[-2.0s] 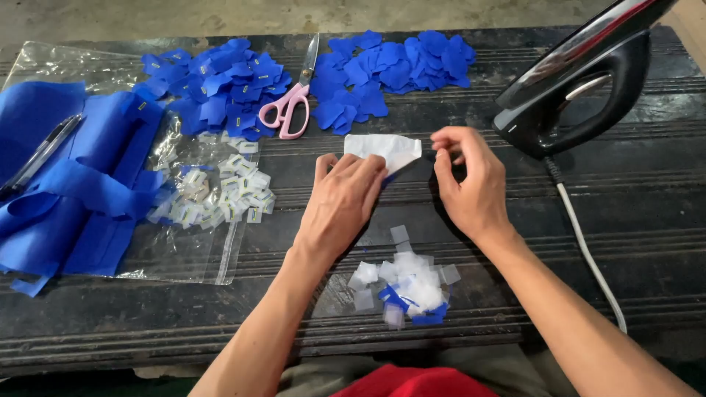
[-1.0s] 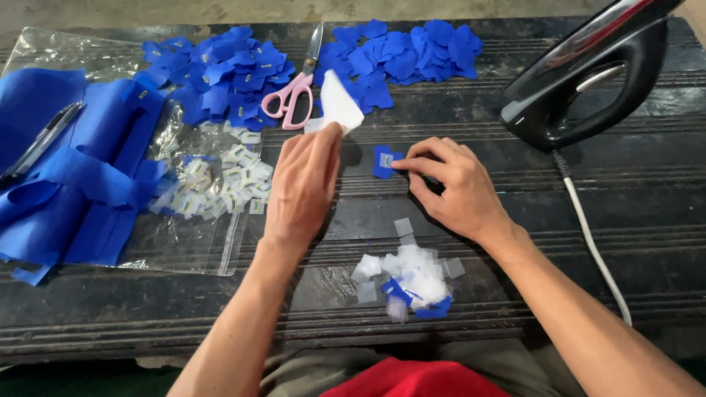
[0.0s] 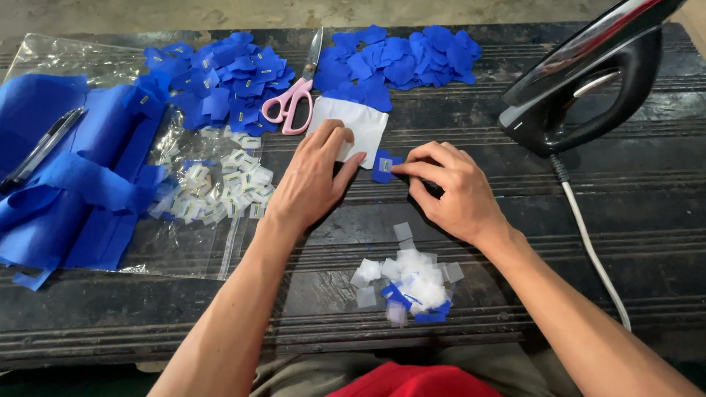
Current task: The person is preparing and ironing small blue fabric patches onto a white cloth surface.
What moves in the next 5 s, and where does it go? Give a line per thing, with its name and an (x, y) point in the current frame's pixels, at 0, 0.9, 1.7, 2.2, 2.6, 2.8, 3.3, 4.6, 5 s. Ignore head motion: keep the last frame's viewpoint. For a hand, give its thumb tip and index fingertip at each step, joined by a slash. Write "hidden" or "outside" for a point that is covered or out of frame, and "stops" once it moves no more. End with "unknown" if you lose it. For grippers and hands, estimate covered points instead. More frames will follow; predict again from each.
white pressing cloth: (353, 128) (346, 126) (306, 117) stops
left hand: (362, 157)/(353, 143) (345, 139)/(334, 134) (382, 168)/(383, 161) (359, 147)/(322, 104) (370, 152)/(349, 102) (366, 150)/(339, 99) (364, 155)/(340, 110) (376, 175)/(375, 162) (376, 177)/(375, 161)
right hand: (409, 174)/(398, 174) (403, 177)/(398, 174) (400, 176)/(394, 170) (401, 176)/(396, 171) (401, 177)/(396, 170) (400, 176)/(395, 170) (400, 177)/(394, 171) (383, 171)/(384, 154) (385, 170)/(383, 157)

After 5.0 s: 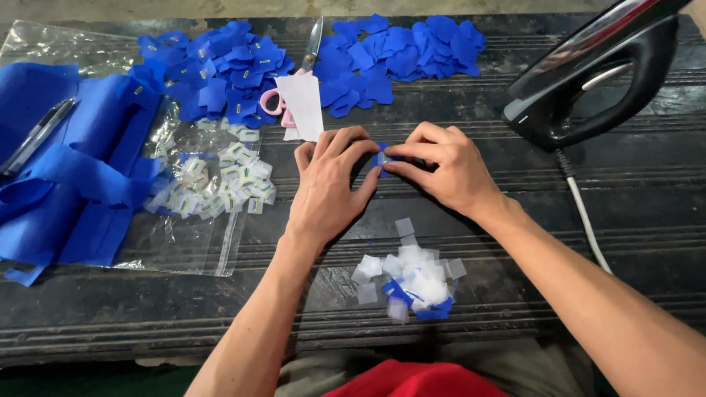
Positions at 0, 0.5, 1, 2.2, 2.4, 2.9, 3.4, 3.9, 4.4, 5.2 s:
clear label backing film: (383, 159) (381, 158) (382, 158) (401, 215) (400, 229) stops
right hand: (387, 164)/(385, 150) (387, 161)/(384, 152) (389, 156)/(386, 151) (404, 213)/(401, 202) (403, 236)/(402, 231) (400, 176)/(389, 168) (399, 176)/(390, 169) (400, 172)/(391, 169) (401, 169)/(391, 163) (406, 152)/(399, 142)

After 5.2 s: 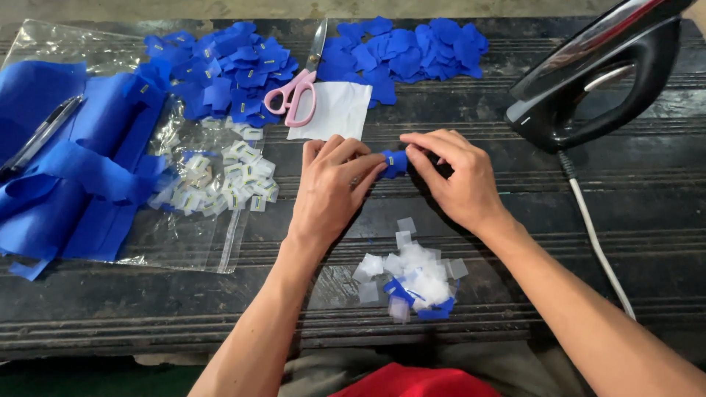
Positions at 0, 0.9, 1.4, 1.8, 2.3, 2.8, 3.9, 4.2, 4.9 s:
small blue fabric patch: (393, 162) (397, 160) (397, 165) (396, 163) (362, 142) hidden hidden hidden hidden
small blue fabric patch: hidden hidden hidden hidden hidden hidden (390, 105) (393, 157) (393, 156)
left hand: (386, 166)/(384, 164) (394, 177)/(387, 121) (394, 179)/(384, 121) (385, 167)/(385, 155) (342, 143)/(349, 134) (235, 90)/(242, 86) (357, 144)/(351, 128) (368, 173)/(390, 163) (366, 176)/(392, 166)
right hand: (408, 151)/(402, 142) (401, 165)/(404, 125) (399, 168)/(399, 131) (403, 165)/(403, 133) (421, 148)/(410, 139) (418, 151)/(406, 146) (396, 127)/(397, 115) (408, 164)/(405, 161) (412, 165)/(399, 159)

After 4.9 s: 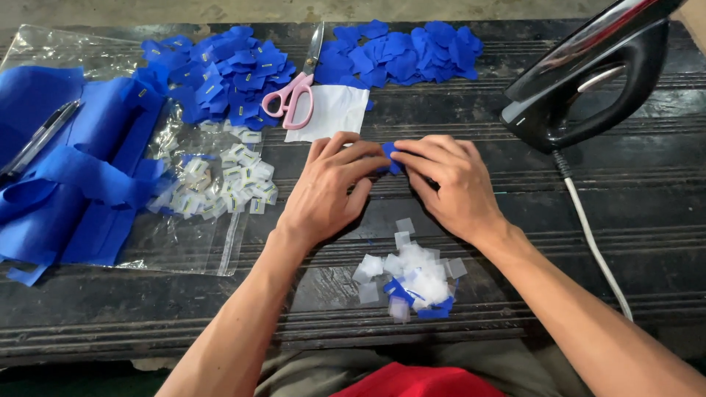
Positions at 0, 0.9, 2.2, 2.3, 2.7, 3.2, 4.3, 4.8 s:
left hand: (363, 178)/(389, 168) (361, 180)/(383, 172) (347, 167)/(365, 143) (346, 167)/(363, 141) (347, 169)/(364, 147) (337, 157)/(346, 136) (255, 156)/(249, 157) (336, 127)/(332, 124)

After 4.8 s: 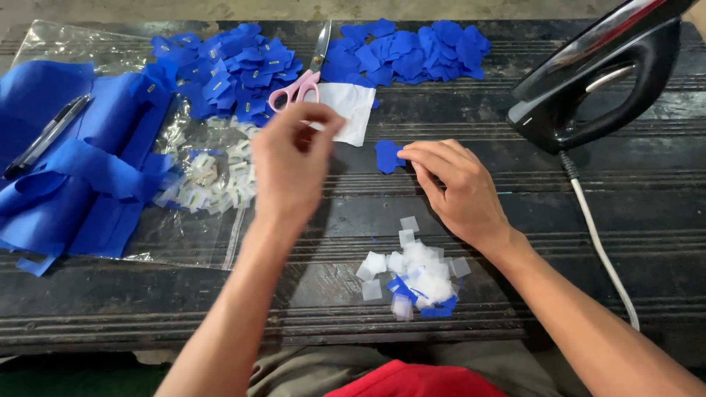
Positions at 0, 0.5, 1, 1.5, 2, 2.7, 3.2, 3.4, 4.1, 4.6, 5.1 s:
small translucent transfer label: (335, 127) (407, 159) (405, 157) (407, 156) (407, 152) (385, 156) stops
left hand: (343, 123)/(339, 120) (406, 158)/(408, 150) (402, 155)/(397, 140) (399, 159)/(396, 142) (375, 151)/(384, 137) (376, 168)/(377, 147) (380, 170)/(376, 148) (380, 171)/(376, 149) (379, 171)/(376, 149) (369, 156)/(365, 124) (359, 147)/(345, 134)
right hand: (415, 162)/(397, 155) (409, 162)/(411, 155) (411, 164)/(410, 159) (404, 168)/(411, 155) (409, 161)/(413, 151) (390, 162)/(389, 151) (390, 160)/(388, 144) (390, 159)/(388, 143) (392, 158)/(392, 137) (397, 164)/(399, 142) (396, 165)/(399, 143)

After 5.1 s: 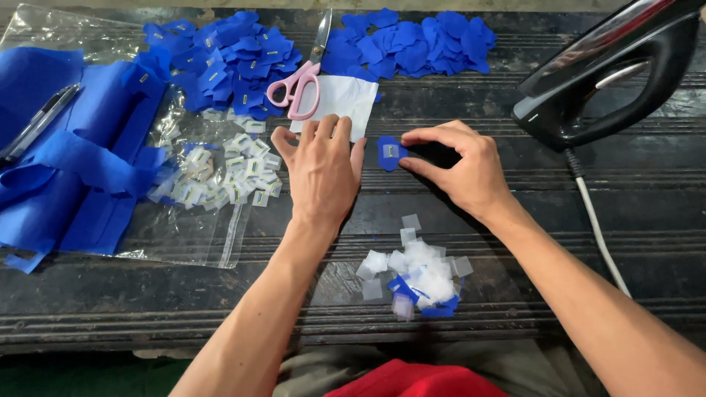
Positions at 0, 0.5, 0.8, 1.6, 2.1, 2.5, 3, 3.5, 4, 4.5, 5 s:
white pressing cloth: (339, 104) (343, 102) (348, 90) (389, 119) (393, 131) (397, 144) stops
left hand: (361, 142)/(347, 129) (332, 131)/(340, 120) (342, 120)/(348, 110) (397, 154)/(403, 146) (354, 127)/(356, 110) (365, 145)/(362, 138) (361, 142)/(361, 134) (395, 166)/(377, 134) stops
right hand: (399, 161)/(403, 138) (400, 158)/(404, 135) (403, 157)/(405, 133) (438, 115)/(418, 115) (442, 118)/(427, 120) (441, 124)/(430, 125) (418, 149)/(423, 132) (417, 150)/(422, 134) (418, 148)/(424, 133) (635, 114)/(644, 112) (637, 93)/(642, 96)

